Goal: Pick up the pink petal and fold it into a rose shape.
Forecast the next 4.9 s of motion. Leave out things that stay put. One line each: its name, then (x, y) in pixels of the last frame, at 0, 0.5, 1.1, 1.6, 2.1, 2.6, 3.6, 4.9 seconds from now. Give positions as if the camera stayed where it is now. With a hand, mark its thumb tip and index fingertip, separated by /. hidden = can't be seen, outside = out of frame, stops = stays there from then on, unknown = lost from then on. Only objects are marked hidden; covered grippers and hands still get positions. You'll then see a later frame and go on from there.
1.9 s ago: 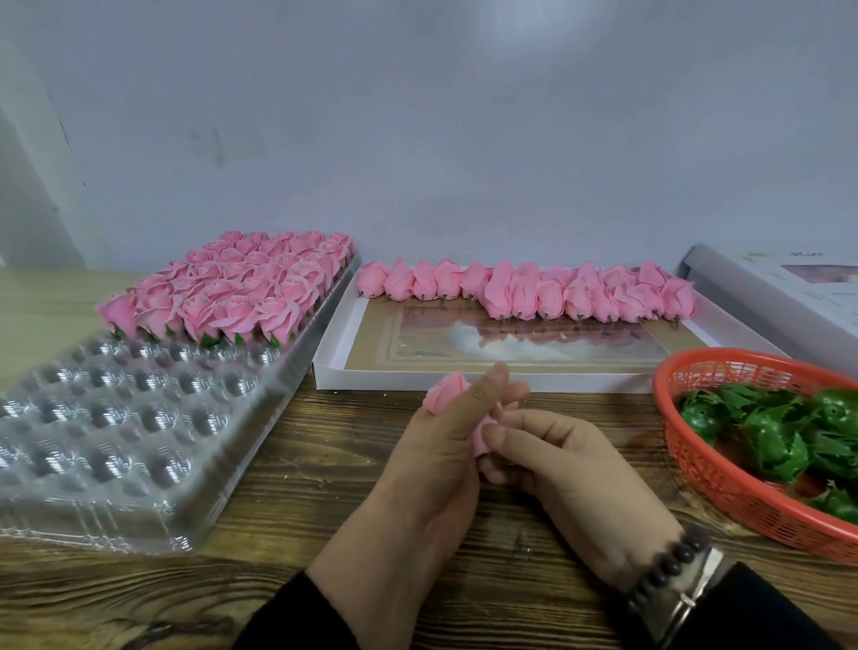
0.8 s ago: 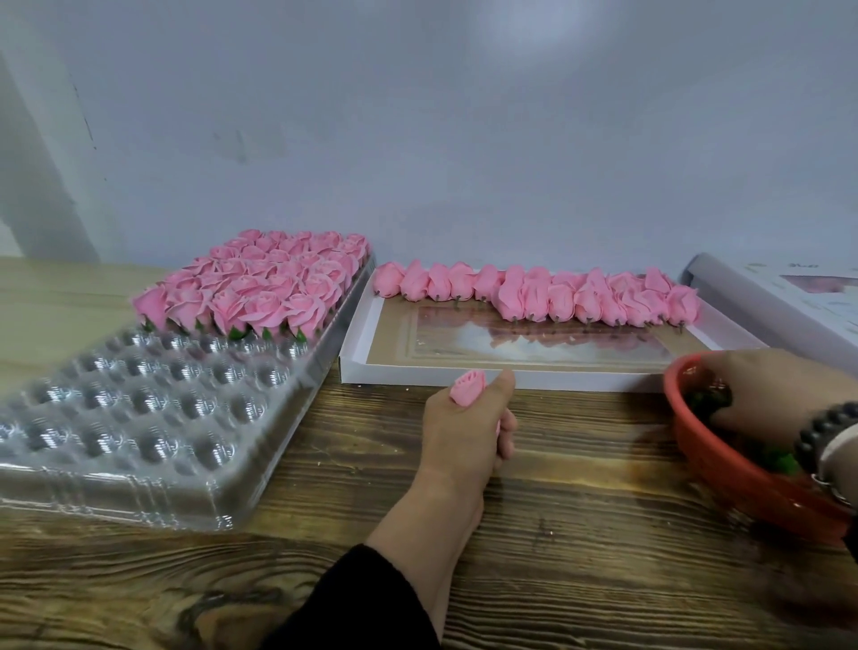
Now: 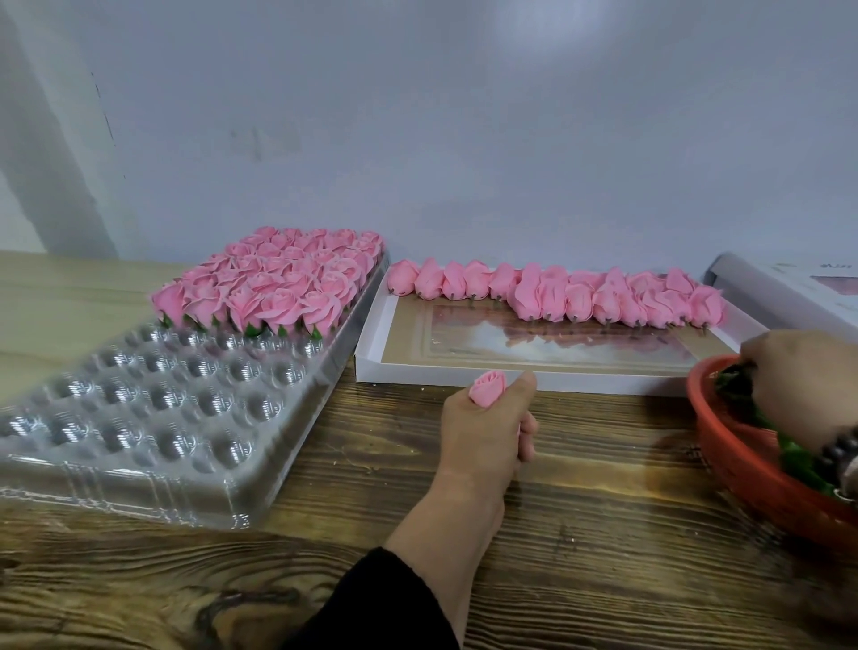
pink rose bud: (488, 390) (490, 389) (491, 390) (494, 390) (491, 389) (509, 392) (453, 373) (490, 387)
green plastic calyx: hidden hidden hidden (731, 362) (656, 351) (549, 425) (513, 418) (523, 419)
left hand: (536, 372)/(536, 425) (536, 372)/(534, 423) (540, 373)/(538, 421) (539, 373)/(540, 421) (542, 368)/(540, 424) (555, 387)/(537, 423) (477, 334)/(508, 339) (522, 361)/(548, 375)
right hand: (759, 378)/(747, 386) (748, 409)/(755, 402) (788, 388)/(794, 387) (768, 365)/(743, 340) (677, 360)/(635, 336) (557, 416)/(543, 424) (492, 448)/(486, 394) (500, 445)/(489, 400)

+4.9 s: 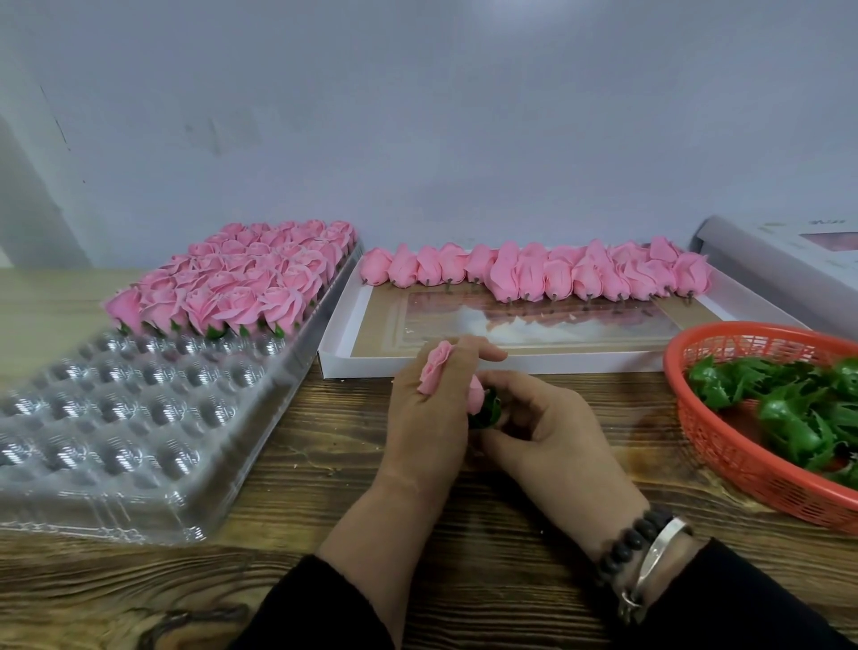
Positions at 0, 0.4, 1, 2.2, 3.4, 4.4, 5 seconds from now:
pink rose bud: (448, 377) (452, 374) (488, 384) (509, 406) (501, 408) (446, 365) (458, 365)
left hand: (480, 346)/(510, 359) (497, 338)/(527, 331) (547, 373)/(543, 342) (532, 429)/(515, 361) (518, 431)/(530, 422) (497, 339)/(521, 359) (520, 357)/(531, 374)
right hand: (467, 436)/(447, 390) (473, 423)/(459, 364) (482, 416)/(477, 385) (477, 414)/(477, 404) (473, 420)/(474, 422) (456, 421)/(458, 375) (460, 422)/(463, 401)

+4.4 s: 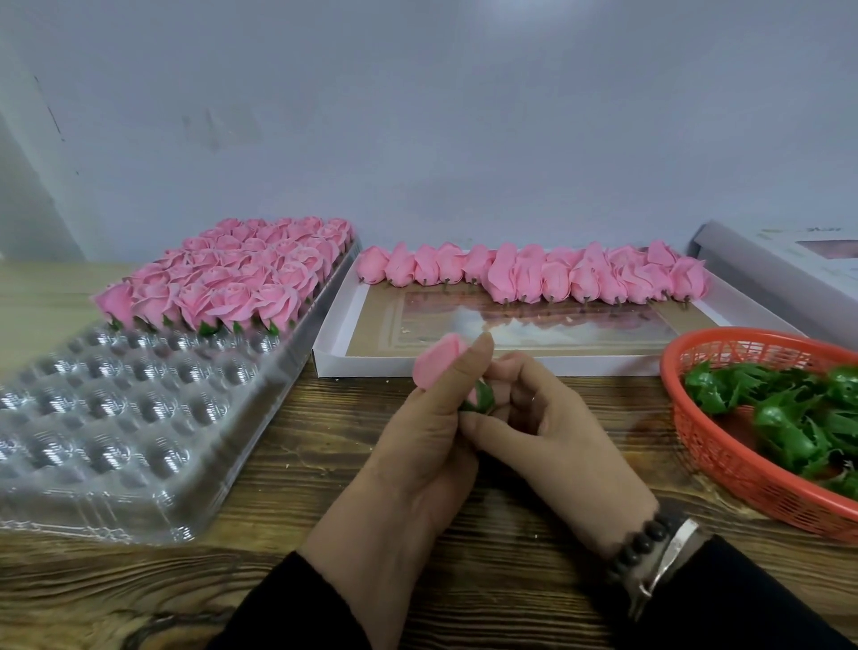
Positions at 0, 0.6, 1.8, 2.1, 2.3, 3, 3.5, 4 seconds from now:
pink rose bud: (442, 366) (454, 367) (502, 401) (497, 416) (497, 410) (500, 423) (505, 400) (510, 416)
left hand: (494, 341)/(518, 361) (517, 360)/(528, 377) (544, 446)/(515, 368) (529, 438)/(529, 413) (525, 422)/(513, 359) (539, 414)/(562, 410) (525, 406)/(534, 417) (546, 403)/(553, 423)
right hand: (451, 423)/(454, 376) (455, 424)/(458, 402) (491, 396)/(493, 390) (471, 415)/(475, 421) (469, 415)/(474, 418) (481, 359)/(444, 367) (452, 421)/(444, 361) (506, 361)/(461, 363)

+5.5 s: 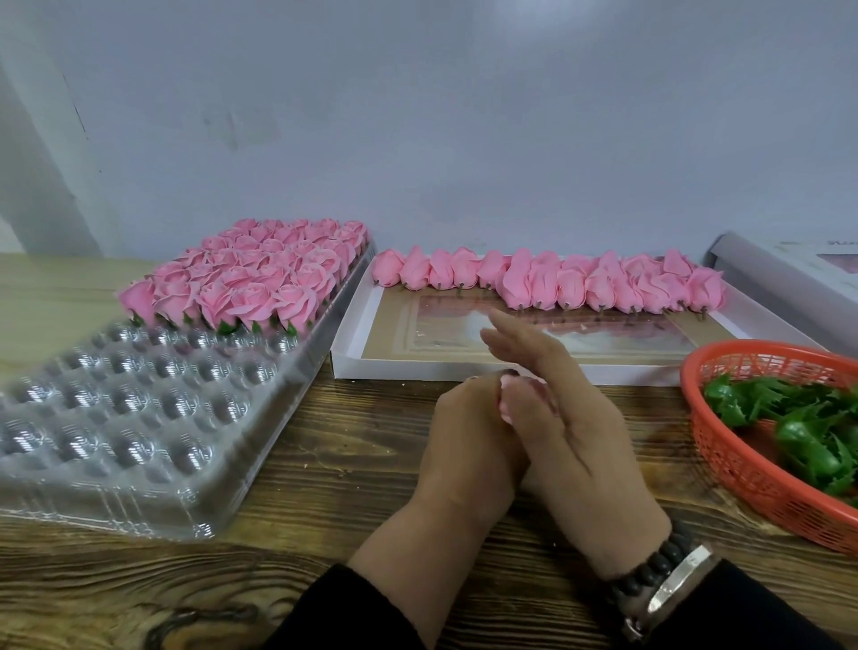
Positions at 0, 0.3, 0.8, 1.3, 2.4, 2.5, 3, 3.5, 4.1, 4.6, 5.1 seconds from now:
pink rose bud: (511, 401) (519, 407) (532, 417) (552, 409) (541, 407) (545, 411) (545, 425) (545, 423) (545, 421) (525, 398) (559, 417)
left hand: (541, 395)/(549, 420) (535, 397)/(556, 391) (556, 441)/(561, 461) (561, 410)/(575, 423) (557, 405)/(566, 421) (550, 404)/(568, 414) (565, 461)/(568, 488) (563, 412)/(579, 428) (563, 422)/(580, 448) (563, 404)/(562, 419) (581, 443)/(602, 440)
right hand: (508, 377)/(479, 316) (495, 378)/(466, 382) (472, 422)/(457, 351) (490, 369)/(479, 376) (510, 384)/(484, 341) (508, 371)/(480, 359) (491, 410)/(454, 398) (518, 372)/(479, 388) (484, 402)/(464, 400) (501, 423)/(492, 341) (500, 384)/(468, 400)

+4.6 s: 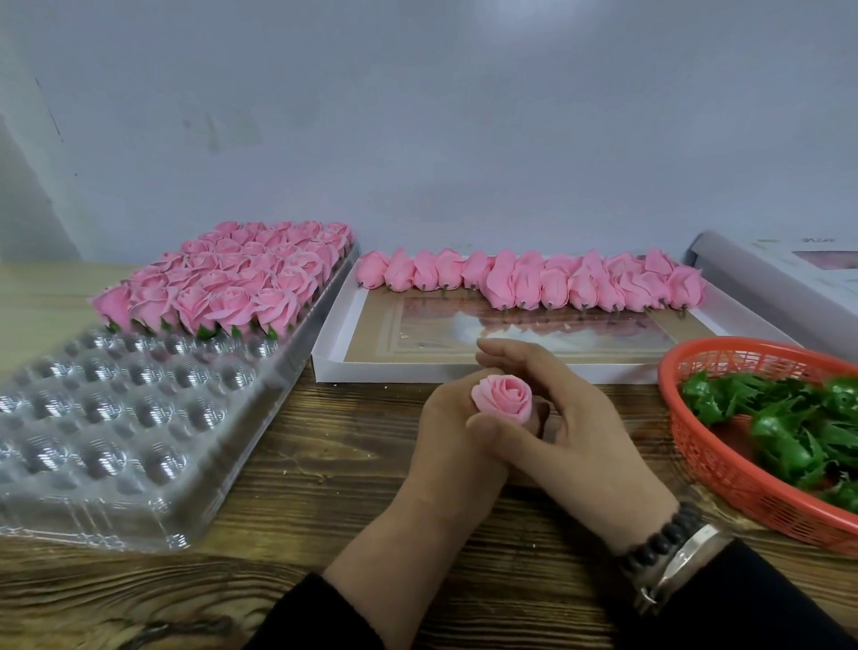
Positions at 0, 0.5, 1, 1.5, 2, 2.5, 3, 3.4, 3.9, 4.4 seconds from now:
pink rose bud: (503, 399) (537, 417) (527, 414) (528, 423) (540, 425) (532, 419) (474, 394) (474, 402) (489, 412) (514, 395)
left hand: (541, 404)/(541, 419) (560, 443)/(580, 439) (554, 430)/(572, 435) (546, 418)/(563, 442) (558, 432)/(577, 413) (554, 424)/(574, 438) (515, 410)/(540, 388) (512, 429)/(517, 408) (517, 445)/(508, 358) (531, 416)/(525, 371)
right hand: (475, 425)/(469, 342) (478, 385)/(446, 402) (477, 412)/(447, 391) (495, 396)/(465, 354) (478, 384)/(442, 404) (479, 409)/(449, 391) (470, 426)/(471, 353) (466, 413)/(445, 371) (477, 431)/(464, 406) (498, 406)/(498, 368)

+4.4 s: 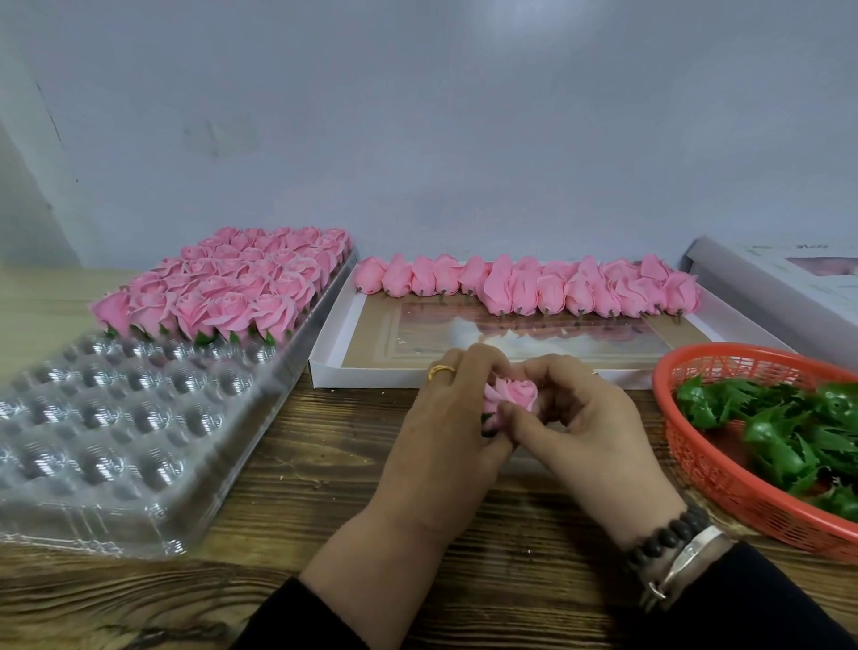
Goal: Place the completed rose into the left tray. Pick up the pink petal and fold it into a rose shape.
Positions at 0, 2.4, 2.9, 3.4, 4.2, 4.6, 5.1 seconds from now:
pink rose bud: (509, 401) hidden hidden (83, 333) stops
pink rose bud: (496, 290) (496, 290) (496, 290) (496, 290) (496, 290) (496, 287) (467, 283)
right hand: (494, 412)/(493, 375) (489, 405)/(480, 383) (497, 397)/(488, 376) (507, 383)/(499, 357) (521, 369)/(505, 356) (523, 371)/(505, 360) (512, 375)/(505, 363)

